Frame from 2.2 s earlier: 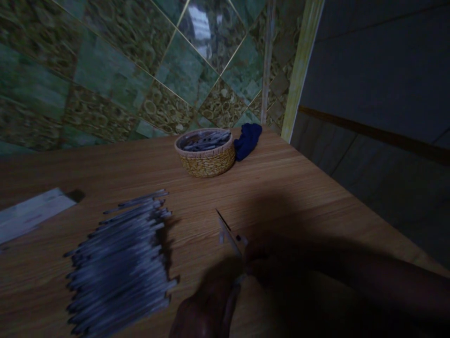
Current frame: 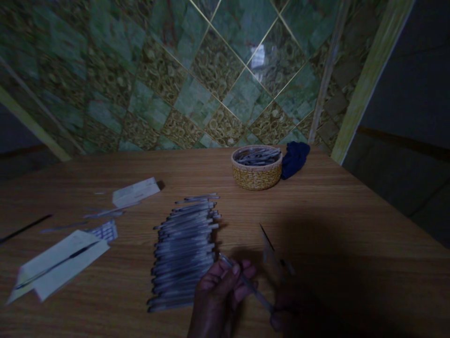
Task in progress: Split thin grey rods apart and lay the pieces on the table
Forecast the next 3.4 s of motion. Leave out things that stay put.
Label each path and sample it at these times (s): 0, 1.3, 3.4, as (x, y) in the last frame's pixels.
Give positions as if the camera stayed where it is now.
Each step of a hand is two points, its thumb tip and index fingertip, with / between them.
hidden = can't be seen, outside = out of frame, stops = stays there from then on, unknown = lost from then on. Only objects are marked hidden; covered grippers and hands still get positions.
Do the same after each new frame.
grey translucent pen barrel: (247, 284) (254, 288) (260, 258)
left hand: (243, 266)/(237, 266) (250, 273)/(236, 279) unknown
right hand: (273, 319)/(278, 326) (275, 297)/(273, 317) (278, 288)/(283, 287)

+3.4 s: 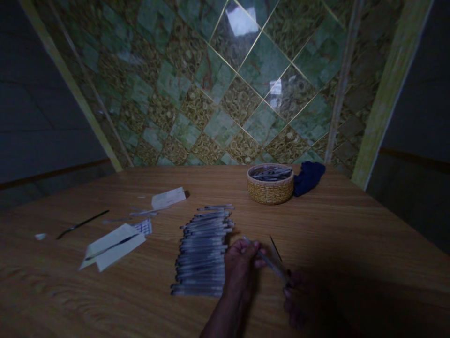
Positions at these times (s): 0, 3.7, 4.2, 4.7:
right hand: (282, 288)/(288, 291) (312, 262)/(313, 262) stops

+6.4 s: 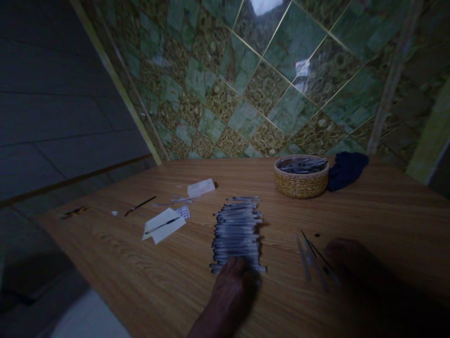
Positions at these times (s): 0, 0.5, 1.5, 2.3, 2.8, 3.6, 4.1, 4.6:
grey translucent pen barrel: (243, 267) (265, 276) (294, 244) (286, 248) (230, 227) (279, 249) (292, 285) (292, 286)
small black pen tip: hidden hidden (267, 226) (275, 225) (215, 208) (278, 222) hidden hidden
left hand: (251, 281)/(254, 286) (272, 284)/(286, 281) (287, 231)/(288, 233) (280, 231)/(288, 236) (229, 208)/(235, 212) (284, 228)/(289, 237) (315, 266)/(319, 279) (314, 266)/(320, 285)
right hand: (328, 250)/(331, 260) (322, 261)/(321, 268) unknown

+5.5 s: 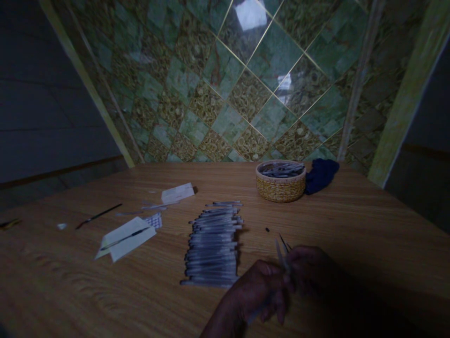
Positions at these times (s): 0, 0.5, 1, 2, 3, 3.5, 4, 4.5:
grey translucent pen barrel: (267, 300) (266, 302) (268, 302) (281, 298) (275, 283) (268, 263) (271, 261) (285, 262)
thin dark pen refill: hidden hidden hidden hidden (317, 242) (304, 240) (297, 249) (295, 236)
left hand: (291, 277)/(297, 295) (291, 278)/(298, 296) (294, 279)/(300, 298) (310, 283)/(306, 299) (298, 271)/(290, 283) (280, 253)/(275, 245) (276, 255)/(270, 244) (277, 255)/(271, 246)
right hand: (289, 262)/(290, 273) (290, 263)/(296, 280) (293, 267)/(297, 279) (311, 274)/(306, 270) (344, 235)/(348, 245) (327, 236)/(328, 244) (326, 257)/(324, 256) (324, 257)/(322, 256)

